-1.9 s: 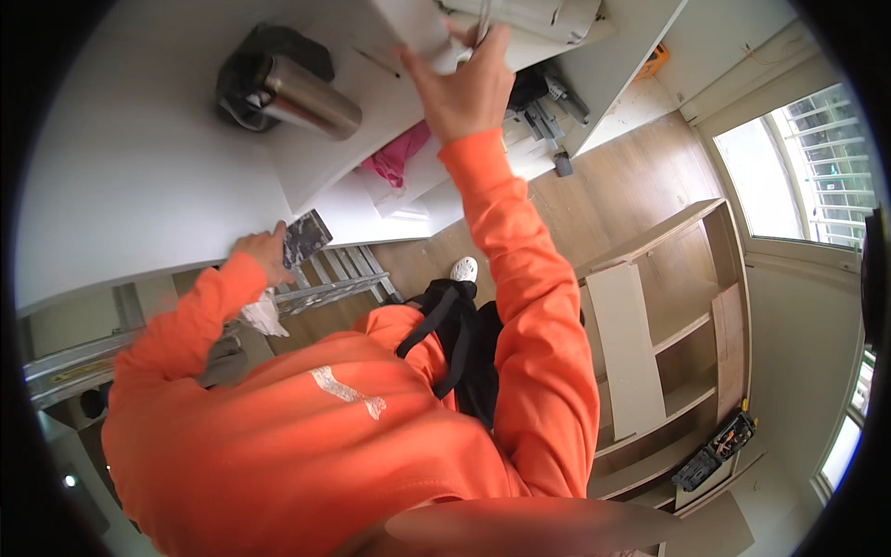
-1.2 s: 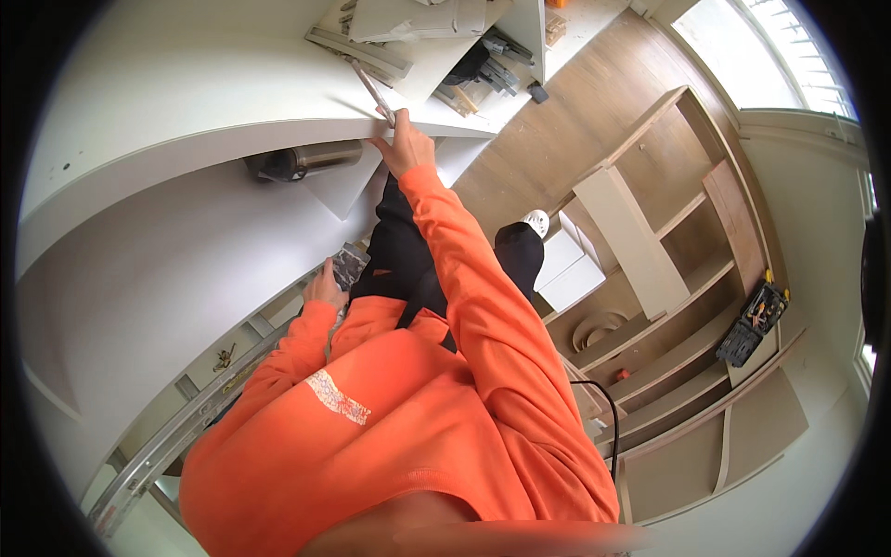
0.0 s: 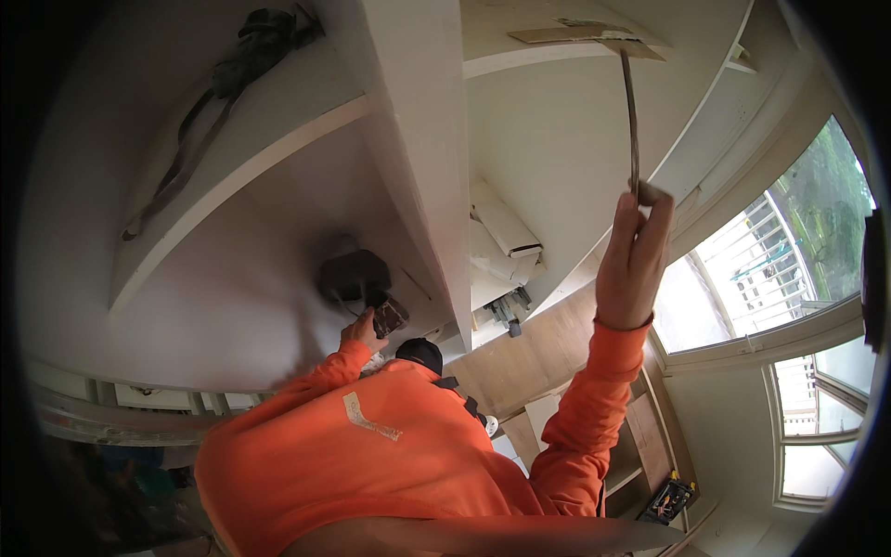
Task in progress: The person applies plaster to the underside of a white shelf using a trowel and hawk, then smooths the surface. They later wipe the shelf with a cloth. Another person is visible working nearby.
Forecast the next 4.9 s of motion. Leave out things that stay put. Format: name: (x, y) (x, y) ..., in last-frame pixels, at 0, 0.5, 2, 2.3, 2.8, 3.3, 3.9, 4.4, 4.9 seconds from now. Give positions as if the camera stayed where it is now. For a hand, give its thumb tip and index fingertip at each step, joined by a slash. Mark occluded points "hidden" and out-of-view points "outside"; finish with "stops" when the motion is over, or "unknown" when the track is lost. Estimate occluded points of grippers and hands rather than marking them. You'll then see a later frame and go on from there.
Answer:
dark rectangular plaster-stained block: (388, 316) (397, 314) (312, 321) (288, 305) (259, 62) (220, 103) stops
trowel with black and yellow handle: (632, 139) (613, 49) (569, 49) stops
crumpled white cloth: hidden (403, 355) (364, 393) (377, 362) (467, 317) (550, 312) (323, 173) (322, 127) (119, 296)
left hand: (384, 337)/(371, 309) (404, 331)/(379, 305) (375, 364)/(331, 307) (357, 363)/(313, 290) (273, 111)/(225, 49) (93, 245)/(50, 241) (104, 331)/(68, 350) (172, 338)/(141, 367) (180, 334)/(157, 340)
right hand: (628, 203)/(629, 203) (487, 25)/(498, 19) (498, 343)/(488, 281) (389, 358)/(403, 304) (493, 351)/(504, 315) (579, 347)/(587, 327) (312, 151)/(306, 134) (329, 97)/(290, 78) (129, 292)/(101, 284)

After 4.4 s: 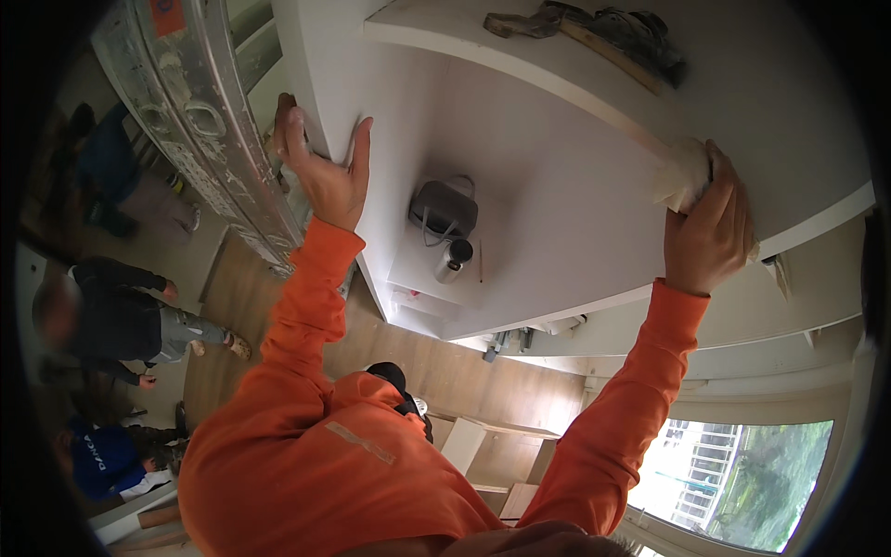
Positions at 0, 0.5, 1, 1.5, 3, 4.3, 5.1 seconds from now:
crumpled white cloth: (686, 178) (401, 34) (412, 35) (441, 5) (551, 111) (673, 221) (622, 120)
left hand: (368, 120)/(310, 105) (366, 125)/(330, 104) (375, 128)/(340, 104) (373, 127)/(351, 101) (368, 129)/(326, 113) (367, 125)/(329, 104) (367, 133)/(325, 116)
right hand: (698, 167)/(715, 152) (408, 45)/(411, 4) (415, 40)/outside (412, 11)/outside (521, 83)/(552, 65) (654, 208)/(718, 204) (580, 92)/(641, 93)

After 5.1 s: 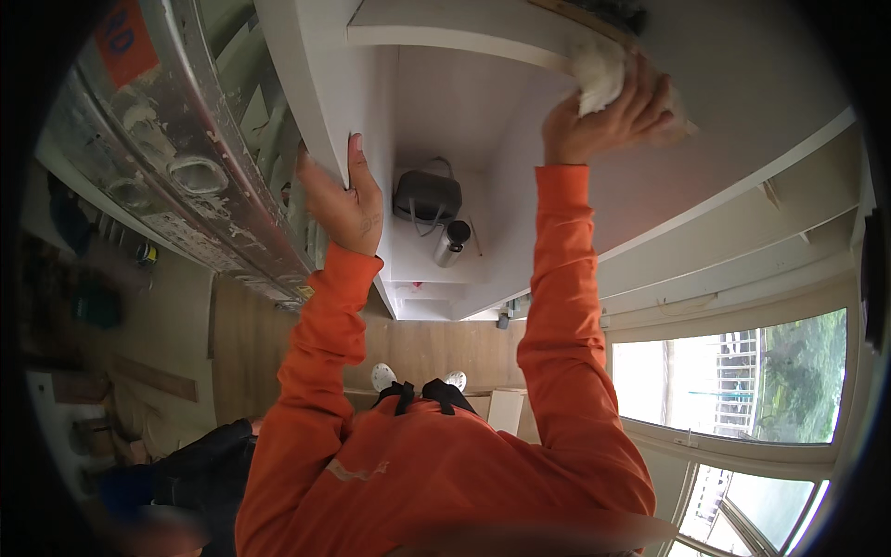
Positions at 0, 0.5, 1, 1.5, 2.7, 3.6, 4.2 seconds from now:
crumpled white cloth: (613, 81) (613, 145) (423, 77) (622, 122) (704, 163) (609, 93) (416, 187)
left hand: (360, 143)/(310, 137) (360, 143)/(308, 134) (346, 135)/(305, 126) (354, 142)/(306, 133) (363, 149)/(307, 137) (260, 70)/(311, 42) (261, 72)/(304, 44)
right hand: (567, 60)/(626, 53) (624, 150)/(648, 135) (474, 52)/(473, 44) (626, 122)/(618, 107) (696, 131)/(725, 125) (524, 73)/(532, 31) (384, 218)/(356, 167)

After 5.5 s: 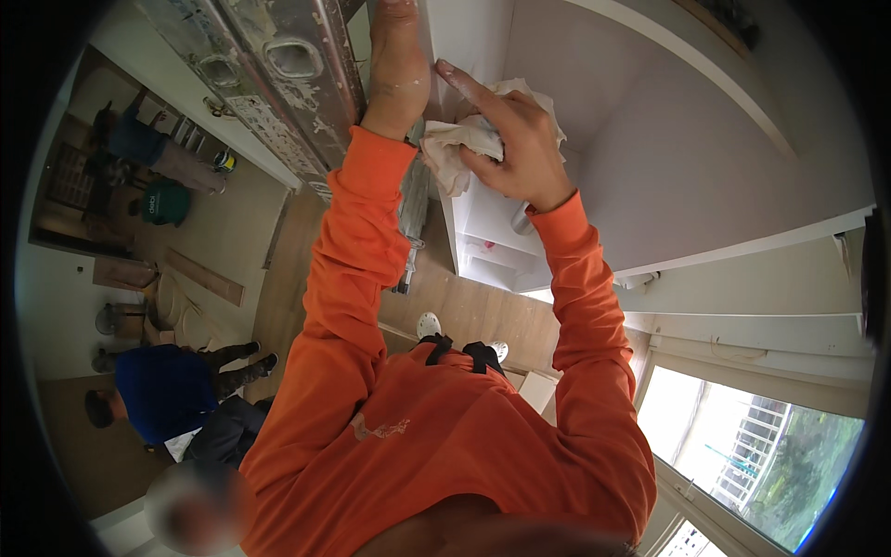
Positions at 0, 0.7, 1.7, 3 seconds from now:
crumpled white cloth: (483, 135) (669, 37) (649, 22) hidden
left hand: (372, 1)/outside outside outside outside
right hand: (477, 149)/(450, 87) (622, 12)/outside (606, 23)/outside (805, 105)/(808, 79)

